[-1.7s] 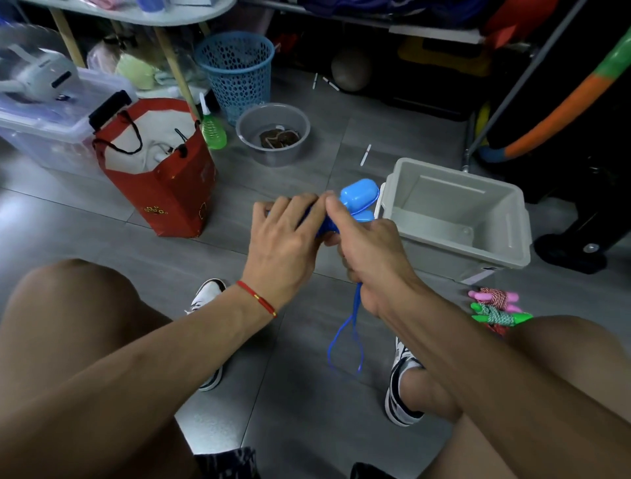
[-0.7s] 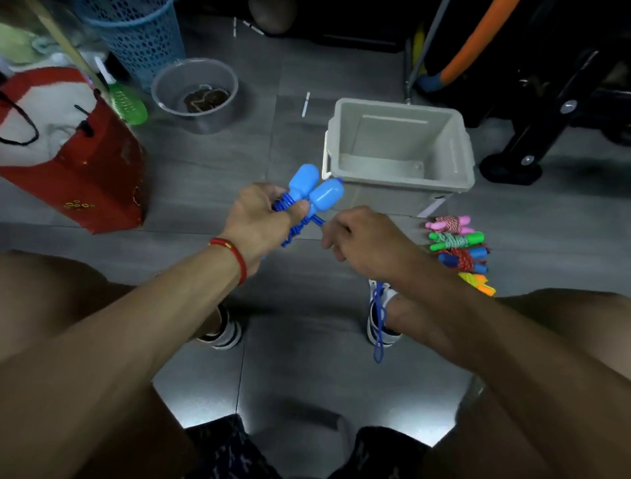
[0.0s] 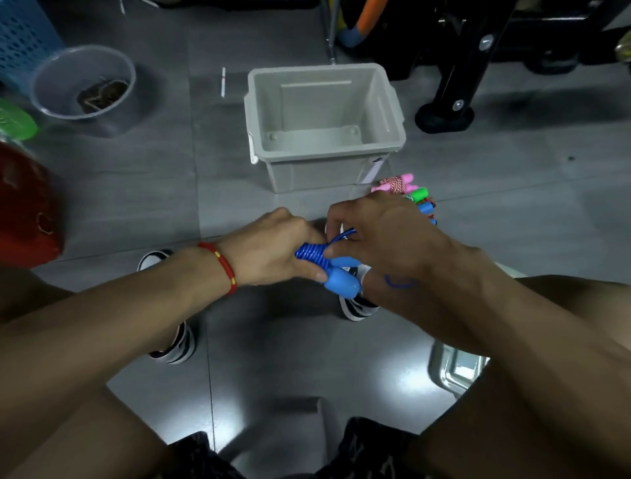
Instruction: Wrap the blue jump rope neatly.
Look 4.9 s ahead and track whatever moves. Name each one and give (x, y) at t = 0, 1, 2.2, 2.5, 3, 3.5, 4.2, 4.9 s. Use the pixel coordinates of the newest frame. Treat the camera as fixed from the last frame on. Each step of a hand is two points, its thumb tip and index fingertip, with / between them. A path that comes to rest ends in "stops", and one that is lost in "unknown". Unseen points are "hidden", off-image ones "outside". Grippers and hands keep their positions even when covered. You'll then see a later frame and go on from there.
blue jump rope: (315, 257) (338, 237) (264, 161) (250, 171) (228, 150) (270, 151) (249, 165) (278, 174)
left hand: (329, 278)/(321, 264) (353, 268)/(344, 225) (255, 147)/(255, 133) (260, 157)/(272, 162) (250, 150)/(240, 149) (249, 143)/(260, 126) (273, 161)/(254, 159) (259, 161)/(289, 171)
right hand: (322, 248)/(330, 238) (355, 218)/(361, 218) (258, 132)/(281, 175) (263, 153)/(281, 194) (266, 170)/(264, 197) (255, 154)/(277, 186) (261, 180)/(288, 191) (290, 180)/(287, 168)

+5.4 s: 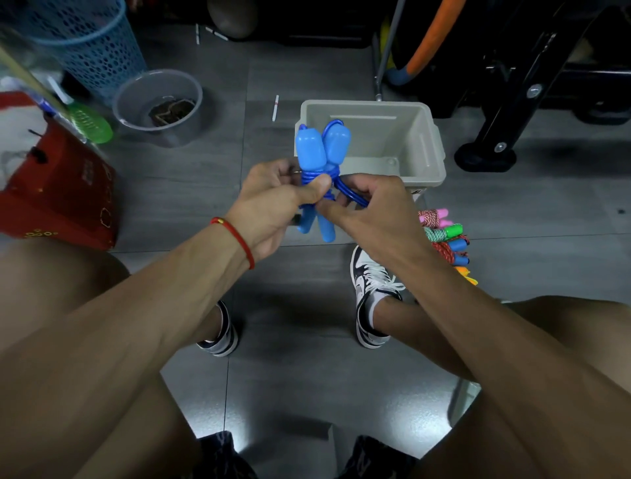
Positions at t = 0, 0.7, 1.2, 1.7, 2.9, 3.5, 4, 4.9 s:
blue jump rope: (319, 181) (319, 195) (326, 188) (324, 205) (303, 186) (303, 186) (297, 182) (295, 178)
left hand: (333, 186)/(321, 175) (331, 190)/(328, 193) (326, 181)/(319, 180) (318, 194)/(333, 209) (311, 182)/(311, 187) (315, 181)/(310, 190) (307, 178)/(302, 183) (308, 172)/(308, 182)
right hand: (318, 200)/(335, 206) (332, 203)/(339, 204) (331, 198)/(338, 193) (335, 221)/(329, 210) (330, 196)/(326, 183) (318, 203)/(322, 186) (313, 202)/(316, 204) (316, 192)/(322, 179)

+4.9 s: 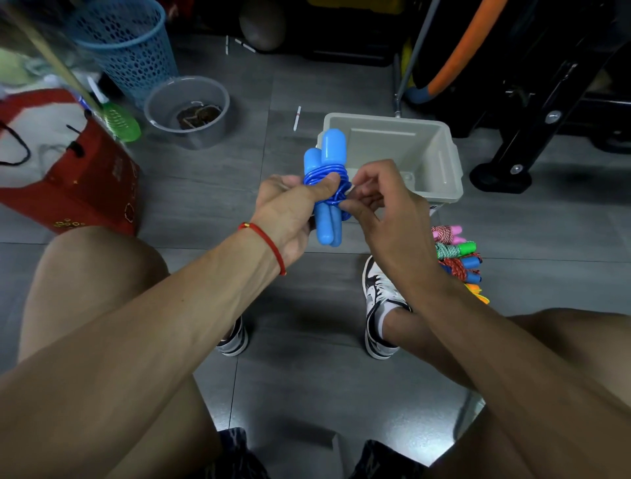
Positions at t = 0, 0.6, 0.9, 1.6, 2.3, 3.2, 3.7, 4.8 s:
blue jump rope: (327, 185) (324, 183) (326, 178) (317, 172) (322, 157) (337, 175) (334, 173) (358, 172)
left hand: (340, 180)/(339, 189) (334, 178)/(325, 186) (340, 173)/(316, 178) (326, 166)/(303, 177) (338, 163)/(313, 158) (342, 191)/(336, 170) (346, 183)/(337, 176) (340, 169)/(340, 139)
right hand: (347, 199)/(353, 187) (347, 194)/(342, 193) (347, 188)/(354, 186) (355, 188)/(349, 178) (364, 185)/(358, 182) (392, 166)/(405, 183) (362, 195)/(371, 204) (354, 169)/(360, 169)

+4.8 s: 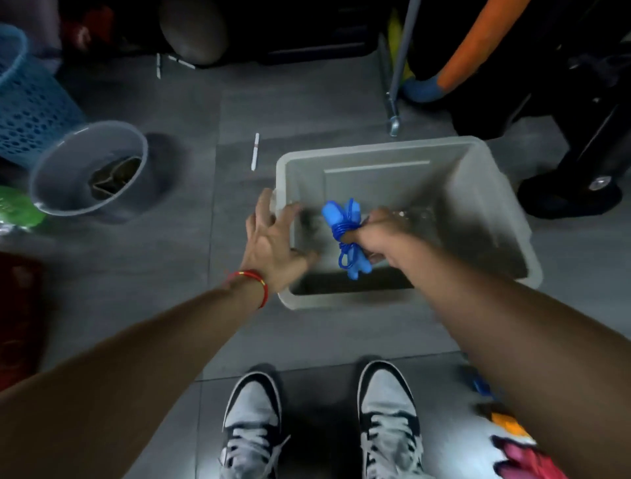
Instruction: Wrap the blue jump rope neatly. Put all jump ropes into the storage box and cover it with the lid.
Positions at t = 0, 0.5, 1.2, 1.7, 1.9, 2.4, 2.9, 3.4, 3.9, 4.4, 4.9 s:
blue jump rope: (346, 235) (325, 238) stops
pink jump rope with striped cord: (507, 320) (507, 320) (507, 320) (522, 313) (516, 307) (502, 323) (508, 342) (571, 360) (487, 220) (342, 232) (357, 239)
green jump rope: hidden hidden hidden outside outside (606, 370) (569, 407) outside outside (431, 259) (415, 241)
blue-handled jump rope with red cord: (481, 385) (481, 385) (481, 385) (516, 368) (505, 366) (526, 380) (535, 387) (614, 418) (575, 292) (396, 241) (409, 250)
left hand: (311, 255)/(304, 202) (324, 251)/(302, 198) (454, 313)/(476, 272) (552, 376)/(550, 321) (545, 348)/(523, 294) (536, 369)/(499, 301) (521, 382)/(513, 339) outside/(578, 360) (572, 288)/(516, 226) (362, 245)/(332, 235) (369, 259)/(365, 259)
right hand: (338, 239)/(348, 236) (342, 245)/(337, 230) (541, 411)/(530, 389) (555, 382)/(559, 373) (546, 359)/(539, 363) (550, 381)/(575, 386) (564, 384)/(567, 367) outside (578, 316)/(602, 242) (375, 249)/(397, 238) (412, 251)/(404, 240)

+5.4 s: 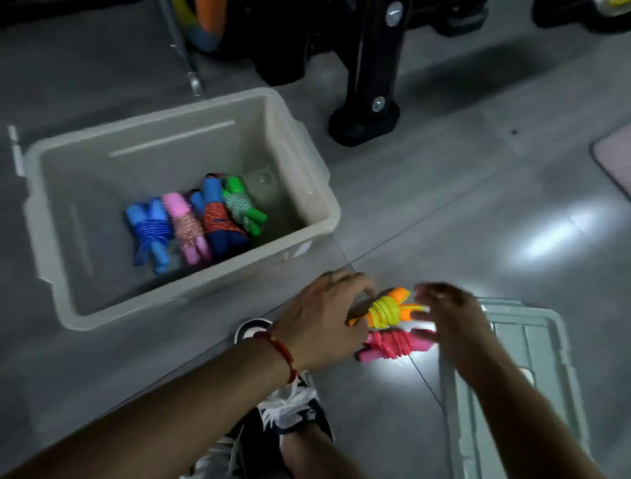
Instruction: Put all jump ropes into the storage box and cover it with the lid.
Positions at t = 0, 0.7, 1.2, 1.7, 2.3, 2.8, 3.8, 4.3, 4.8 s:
orange jump rope with yellow cord: (384, 311) (379, 308) (303, 231) (222, 186) (229, 199) (229, 199) (229, 199) hidden hidden
pink jump rope with hot-pink cord: (395, 344) (401, 326) (356, 232) (257, 180) (267, 205) (267, 205) (267, 205) hidden hidden
gray-green box lid with white handle: (523, 385) (523, 385) (523, 385) (523, 385) (523, 385) (536, 420) (194, 141) (116, 212) (158, 195)
left hand: (363, 318)/(371, 295) (373, 325)/(367, 302) (309, 265)/(283, 229) (227, 184)/(224, 206) (258, 217)/(264, 191) (320, 327)/(326, 295) outside/(27, 224) (64, 262)/(38, 246) (77, 260)/(76, 254)
right hand: (414, 297)/(409, 293) (388, 324)/(395, 323) (354, 240)/(369, 205) (237, 157)/(254, 175) (376, 264)/(369, 241) (438, 400)/(454, 382) (315, 243)/(243, 192) (248, 196)/(239, 175) (297, 145)/(314, 169)

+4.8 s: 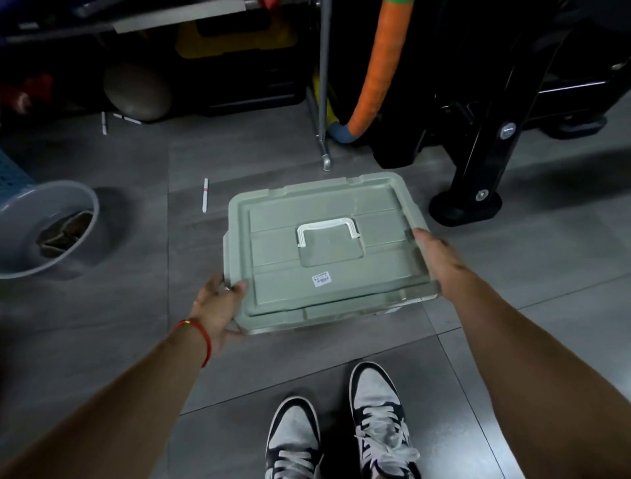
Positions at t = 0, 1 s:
right hand: (413, 225)/(418, 243) (418, 221)/(430, 233)

